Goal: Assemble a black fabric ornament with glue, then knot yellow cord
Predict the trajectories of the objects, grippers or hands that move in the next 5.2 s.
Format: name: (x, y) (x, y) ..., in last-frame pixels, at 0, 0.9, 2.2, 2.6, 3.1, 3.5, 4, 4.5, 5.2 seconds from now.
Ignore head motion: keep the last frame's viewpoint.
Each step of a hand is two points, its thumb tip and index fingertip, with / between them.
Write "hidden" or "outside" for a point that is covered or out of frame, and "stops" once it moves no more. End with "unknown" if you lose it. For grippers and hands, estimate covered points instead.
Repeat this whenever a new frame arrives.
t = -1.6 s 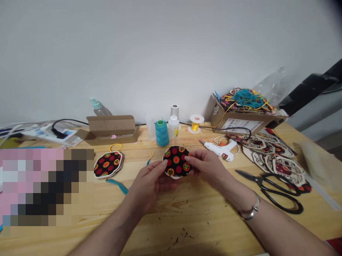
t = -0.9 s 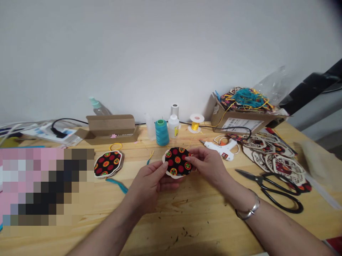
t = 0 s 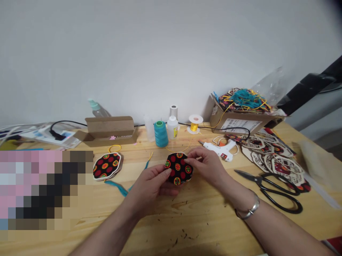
black patterned fabric piece: (178, 169) (176, 174) (181, 184) (182, 185) (166, 178) (171, 169) (169, 170) (168, 170) (180, 190)
white scalloped backing piece: hidden (180, 188) (177, 174) stops
translucent glue squeeze bottle: (150, 128) (150, 128) (150, 128) (149, 129) (163, 123) (189, 166) (183, 160) (204, 156) (194, 156)
left hand: (175, 170)/(180, 170) (172, 172)/(173, 165) (174, 182)/(178, 185) (174, 183)/(179, 185) (154, 159)/(172, 171) (178, 182)/(179, 165) (181, 179)/(180, 164) (160, 164)/(169, 170) (189, 204)/(186, 218)
right hand: (186, 159)/(187, 162) (184, 166)/(183, 168) (139, 123)/(144, 92) (145, 120)/(146, 93) (167, 107)/(188, 28) (195, 148)/(206, 103) (201, 157)/(179, 154) (203, 158)/(194, 152) (182, 160)/(187, 160)

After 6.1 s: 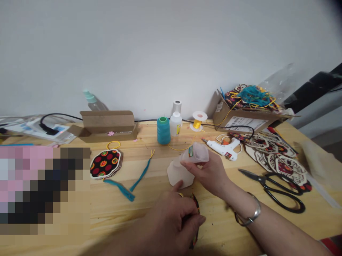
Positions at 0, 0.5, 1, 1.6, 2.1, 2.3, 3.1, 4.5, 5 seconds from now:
black patterned fabric piece: (193, 210) (188, 212) (188, 225) (182, 248) (195, 238) (195, 239) (196, 237) (196, 236) (194, 239)
translucent glue squeeze bottle: (193, 156) (197, 148) (207, 162) (210, 170) (199, 173) (197, 174) (199, 172) (224, 190) (198, 176)
left hand: (201, 218)/(197, 238) (189, 197)/(184, 214) (191, 208)/(185, 230) (184, 237)/outside (195, 243)/outside (194, 244)/outside (194, 240)/(193, 253) (194, 242)/outside (193, 249)/outside
right hand: (184, 161)/(187, 159) (193, 149)/(192, 151) (203, 163)/(200, 167) (202, 175)/(200, 175) (187, 180)/(192, 180) (185, 180)/(191, 180) (188, 177)/(193, 178) (213, 197)/(219, 200) (185, 186)/(191, 187)

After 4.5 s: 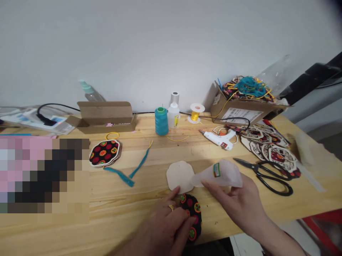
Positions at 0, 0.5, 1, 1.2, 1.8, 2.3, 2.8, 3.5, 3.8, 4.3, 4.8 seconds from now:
black patterned fabric piece: (191, 215) (189, 217) (189, 217) (189, 216) (189, 217) (189, 217) (178, 219) (171, 221) stops
translucent glue squeeze bottle: (218, 175) (193, 163) (191, 159) (189, 162) (191, 174) (190, 173) (199, 181) (200, 181) (198, 181) (208, 184) (217, 182)
left hand: (189, 220)/(189, 231) (187, 225)/(189, 232) (189, 226)/(189, 233) (188, 223)/(189, 232) (187, 225)/(189, 233) (188, 225)/(190, 232) (174, 227)/(176, 237) (167, 232)/(165, 245) (166, 230)/(166, 242) (166, 229)/(163, 242) (167, 230)/(163, 241)
right hand: (207, 179)/(212, 183) (181, 170)/(186, 171) (180, 166)/(183, 165) (179, 169)/(183, 169) (181, 182)/(185, 181) (180, 183)/(184, 183) (188, 190)/(192, 188) (188, 189)/(189, 180) (186, 188)/(189, 184) (195, 191)/(205, 194) (205, 187)/(214, 192)

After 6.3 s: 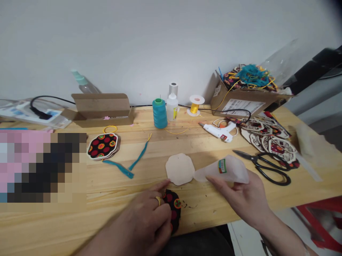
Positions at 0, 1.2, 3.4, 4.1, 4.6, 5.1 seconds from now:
black patterned fabric piece: (173, 209) (172, 209) hidden (169, 202) (171, 187) (175, 162)
translucent glue squeeze bottle: (222, 171) (205, 158) (187, 107) (183, 109) stops
right hand: (211, 175)/(220, 182) (195, 165)/(198, 164) (182, 108)/(183, 105) (185, 117)/(189, 110) (185, 166)/(180, 172) (186, 151)/(188, 154)

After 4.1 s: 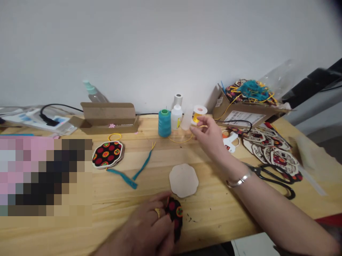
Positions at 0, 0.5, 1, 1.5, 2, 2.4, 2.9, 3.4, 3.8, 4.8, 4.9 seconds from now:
black patterned fabric piece: (174, 216) (179, 200) (182, 173) (180, 171) (184, 174) (184, 174) (185, 175) (185, 178) stops
left hand: (171, 224)/(170, 240) (173, 211)/(181, 208) (170, 175)/(166, 160) (162, 178)/(168, 171) (172, 181)/(176, 175) (171, 176)/(171, 164) (174, 176)/(172, 177) (176, 178)/(174, 186) (175, 179)/(173, 188) stops
right hand: (190, 128)/(194, 121) (192, 179)/(186, 184) (192, 162)/(194, 166) (198, 162)/(191, 161) (195, 158)/(189, 148) (193, 164)/(188, 155) (192, 165)/(194, 167) (193, 167)/(196, 171) (193, 168)/(197, 172) stops

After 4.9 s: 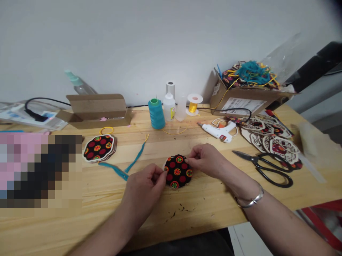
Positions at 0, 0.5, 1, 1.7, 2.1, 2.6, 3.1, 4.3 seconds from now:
left hand: (166, 172)/(164, 179) (166, 172)/(163, 176) (164, 172)/(162, 171) (174, 188)/(166, 152) (171, 184)/(167, 154) (166, 180)/(165, 153) (168, 178)/(173, 165) (176, 196)/(182, 166)
right hand: (187, 160)/(190, 164) (188, 160)/(190, 163) (191, 151)/(191, 149) (188, 180)/(183, 144) (189, 178)/(189, 141) (186, 179)/(184, 147) (184, 189)/(173, 161) (192, 207)/(181, 163)

